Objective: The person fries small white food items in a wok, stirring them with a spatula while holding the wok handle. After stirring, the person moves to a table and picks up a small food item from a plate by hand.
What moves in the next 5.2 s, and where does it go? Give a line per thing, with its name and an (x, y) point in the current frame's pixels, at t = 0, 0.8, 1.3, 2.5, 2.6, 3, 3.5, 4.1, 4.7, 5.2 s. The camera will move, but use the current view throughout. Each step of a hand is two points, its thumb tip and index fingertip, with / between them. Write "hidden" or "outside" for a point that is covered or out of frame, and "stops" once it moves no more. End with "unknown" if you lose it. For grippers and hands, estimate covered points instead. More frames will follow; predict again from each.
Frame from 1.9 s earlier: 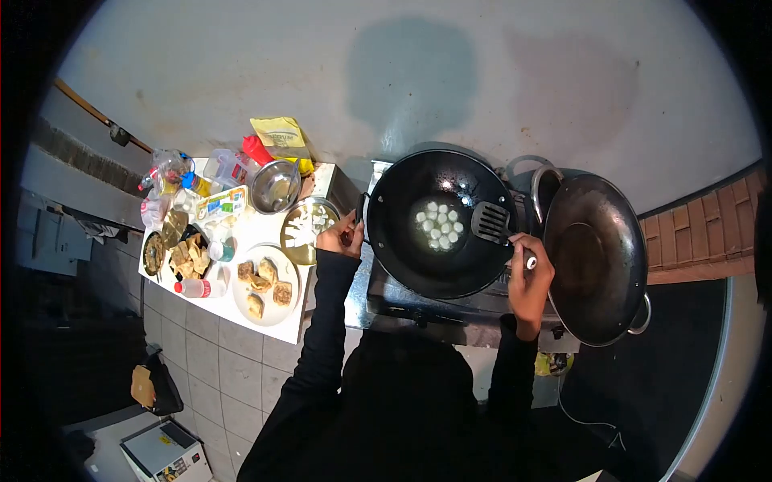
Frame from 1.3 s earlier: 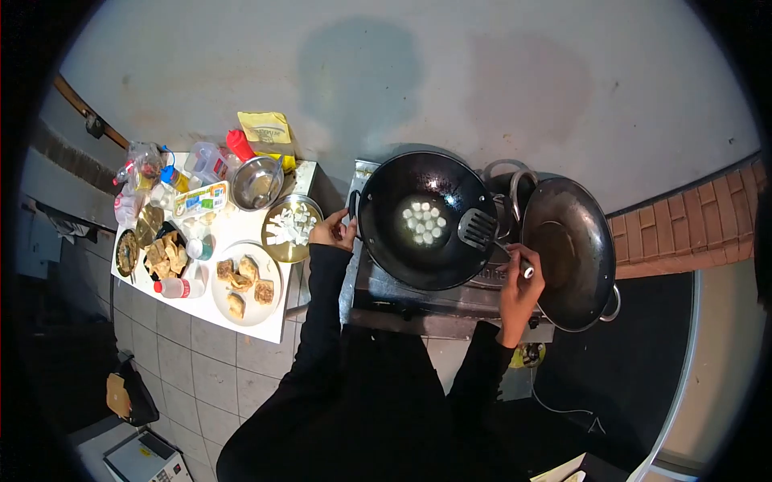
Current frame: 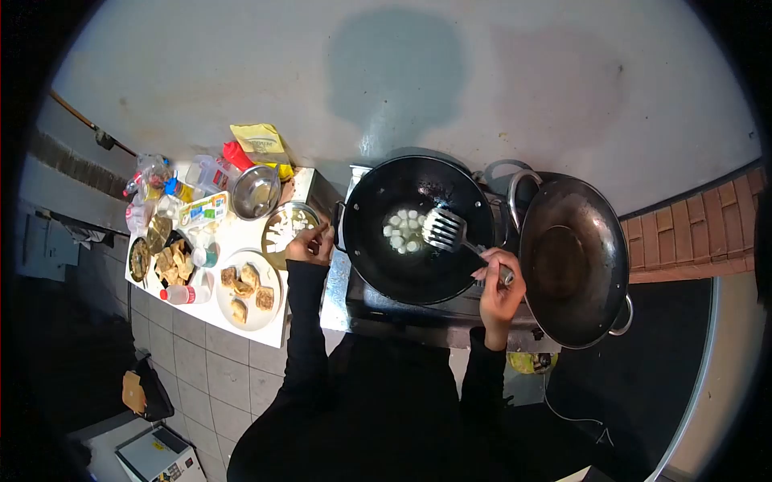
slotted metal spatula: (463, 241) (469, 241) (459, 237) (456, 239) (443, 243) (442, 244) (442, 239) (441, 247) (448, 241) (457, 234)
right hand: (492, 256)/(489, 255) (483, 255)/(480, 253) (474, 247)/(472, 246) (469, 238)/(469, 236) (461, 240)/(460, 239) (460, 237)/(460, 239) (471, 227)/(468, 233) (466, 233)/(463, 238) (474, 233)/(470, 236) (491, 235)/(487, 235)

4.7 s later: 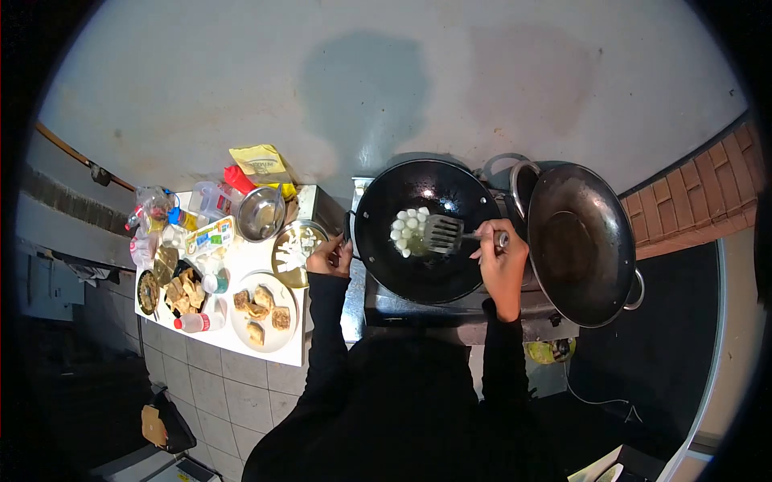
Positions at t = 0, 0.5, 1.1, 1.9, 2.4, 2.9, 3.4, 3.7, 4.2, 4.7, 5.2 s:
slotted metal spatula: (461, 236) (468, 229) (442, 252) (445, 253) (440, 241) (438, 238) (435, 239) (449, 256) (464, 256) (463, 240) (449, 241)
batch of small white food balls: (409, 230) (418, 233) (421, 229) (421, 229) (422, 233) (418, 232) (426, 247) (435, 248) (438, 242) (427, 233) (427, 228)
left hand: (349, 241)/(342, 232) (349, 241)/(341, 230) (349, 242)/(341, 231) (350, 241)/(341, 230) (349, 240)/(338, 228) (345, 246)/(337, 233) (338, 283)/(330, 268) (383, 313)/(374, 298) (385, 317)/(373, 309) (347, 249)/(332, 238) (346, 240)/(336, 229)
right hand: (485, 225)/(482, 228) (501, 226)/(497, 227) (467, 240)/(472, 257) (473, 240)/(480, 261) (466, 232)/(469, 251) (463, 231)/(462, 251) (465, 227)/(463, 247) (476, 239)/(474, 261) (487, 237)/(483, 258) (485, 237)/(482, 254) (473, 241)/(480, 257)

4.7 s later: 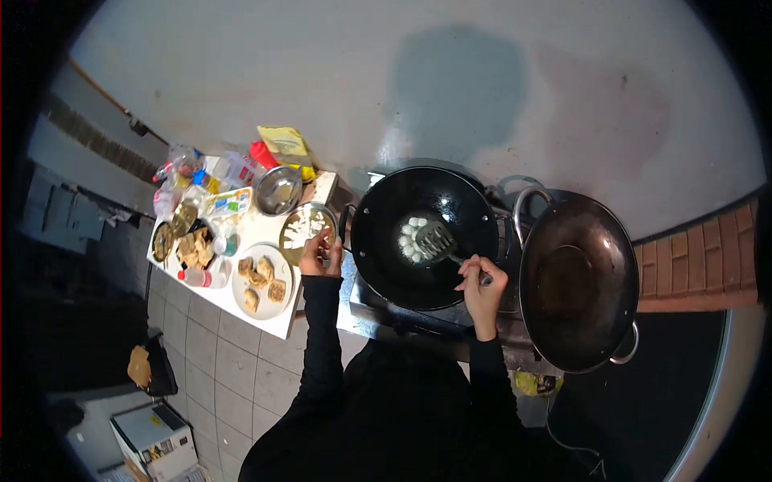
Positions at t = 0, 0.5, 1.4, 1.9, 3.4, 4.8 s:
slotted metal spatula: (450, 253) (438, 252) (435, 248) (435, 248) (438, 247) (454, 243)
right hand: (473, 255)/(466, 271) (462, 257)/(466, 274) (456, 246)/(450, 261) (459, 248)/(457, 267) (460, 247)/(458, 260) (464, 219)/(470, 240)

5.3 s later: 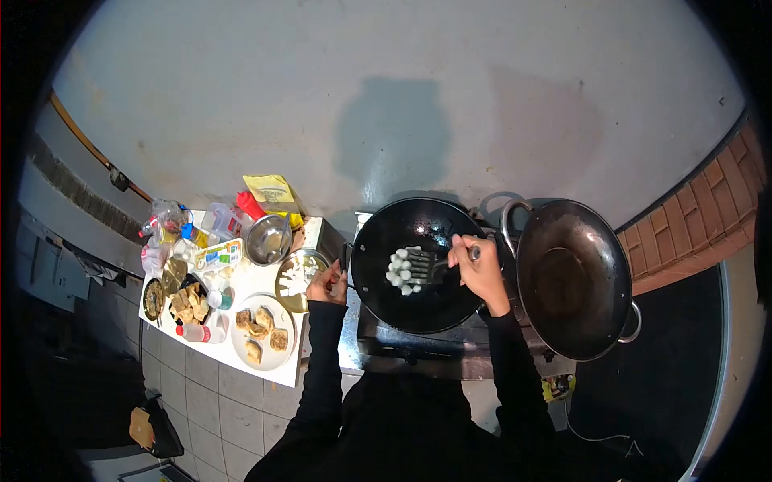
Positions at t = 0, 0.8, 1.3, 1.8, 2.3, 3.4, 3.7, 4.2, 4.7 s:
slotted metal spatula: (439, 264) (443, 264) (435, 264) (445, 265) (445, 273) (464, 266) (473, 271) (440, 262) (441, 268)
batch of small white food balls: (405, 270) (409, 267) (418, 272) (410, 269) (411, 271) (422, 277) (419, 275) (404, 271) (415, 272)
right hand: (457, 236)/(458, 258) (462, 244)/(464, 264) (457, 244)/(455, 265) (471, 248)/(466, 266) (475, 257)/(471, 276) (485, 253)/(486, 274) (480, 246)/(490, 262) (452, 240)/(458, 258) (471, 246)/(467, 266)

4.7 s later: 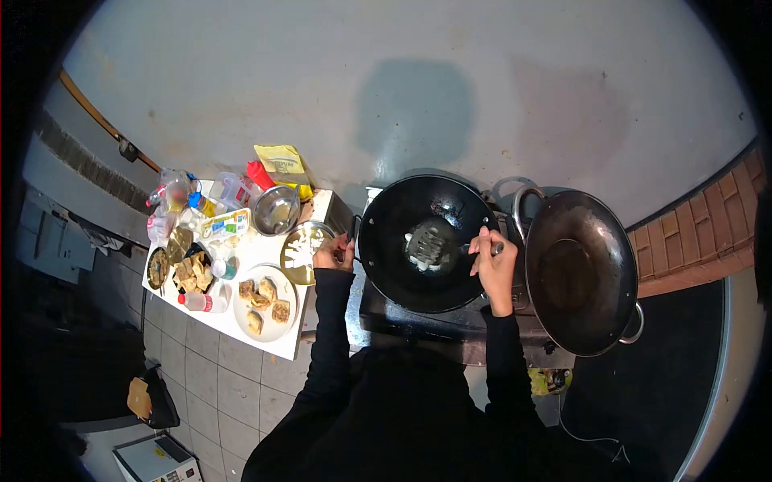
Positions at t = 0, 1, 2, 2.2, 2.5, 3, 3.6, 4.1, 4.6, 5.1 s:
slotted metal spatula: (450, 247) (443, 251) (455, 244) (484, 244) (479, 245) (439, 243) (449, 246) (493, 253) (486, 256) (480, 260)
batch of small white food balls: (423, 249) (424, 246) (420, 248) (424, 247) (424, 247) (406, 243) (414, 247) (423, 247) stops
right hand: (482, 227)/(476, 247) (466, 235)/(464, 254) (479, 226)/(477, 245) (494, 222)/(502, 239) (486, 218)/(497, 235) (454, 220)/(453, 241) (456, 229)/(462, 243) (501, 231)/(512, 245) (494, 230)/(502, 249) (487, 233)/(500, 252)

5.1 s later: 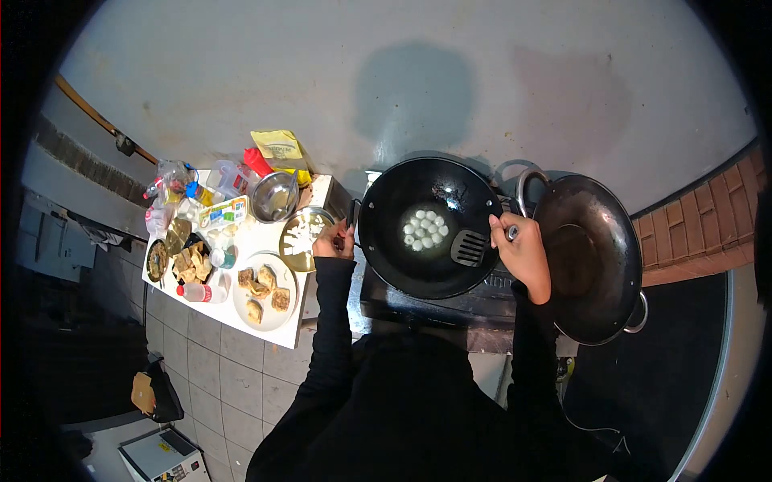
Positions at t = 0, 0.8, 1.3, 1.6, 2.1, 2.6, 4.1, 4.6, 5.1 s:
slotted metal spatula: (484, 245) (476, 247) (473, 247) (464, 247) (456, 250) (452, 250) (463, 249) stops
right hand: (491, 217)/(504, 236) (483, 223)/(496, 236) (479, 224)/(489, 236) (472, 224)/(481, 238) (469, 229)/(475, 245) (469, 230)/(476, 248) (477, 227)/(482, 250) (474, 227)/(477, 251) (470, 227)/(480, 252)

